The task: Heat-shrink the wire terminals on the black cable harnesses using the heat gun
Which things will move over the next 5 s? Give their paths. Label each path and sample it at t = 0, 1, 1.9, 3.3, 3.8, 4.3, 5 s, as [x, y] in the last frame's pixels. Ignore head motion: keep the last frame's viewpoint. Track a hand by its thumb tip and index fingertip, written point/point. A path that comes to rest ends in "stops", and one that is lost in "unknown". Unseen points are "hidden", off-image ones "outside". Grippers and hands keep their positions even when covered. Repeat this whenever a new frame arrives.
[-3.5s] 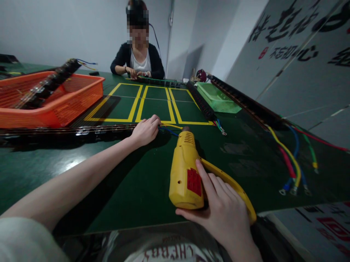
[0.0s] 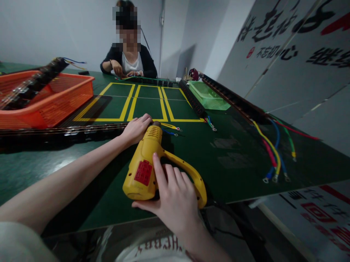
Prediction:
yellow heat gun: [144, 164] [169, 165] [146, 166] [165, 165] [149, 164] [167, 164] [157, 164]
left hand: [151, 128]/[153, 124] [151, 121]/[151, 124] [150, 120]/[151, 122] [151, 122]/[152, 123] stops
right hand: [129, 202]/[155, 153] [157, 201]/[182, 156] [134, 204]/[157, 156] [155, 202]/[177, 157] [137, 200]/[160, 153] [158, 199]/[177, 156] [145, 199]/[168, 155]

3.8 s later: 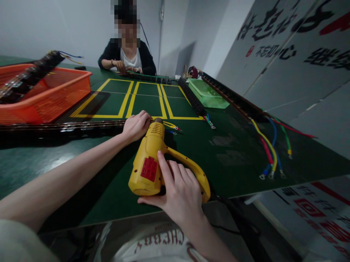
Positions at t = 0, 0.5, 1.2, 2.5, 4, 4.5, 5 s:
yellow heat gun: [149, 161] [166, 161] [157, 160] [173, 162] [179, 156] [171, 150] [171, 150]
left hand: [151, 120]/[152, 120] [150, 121]/[152, 119] [152, 121]/[151, 119] [150, 112]/[152, 119] [154, 124]/[156, 120] [155, 135]/[156, 135] [157, 137]/[165, 131]
right hand: [137, 196]/[160, 150] [158, 195]/[177, 153] [146, 196]/[168, 152] [163, 199]/[184, 157] [179, 180]/[191, 147] [58, 219]/[36, 196] [117, 134]/[116, 121]

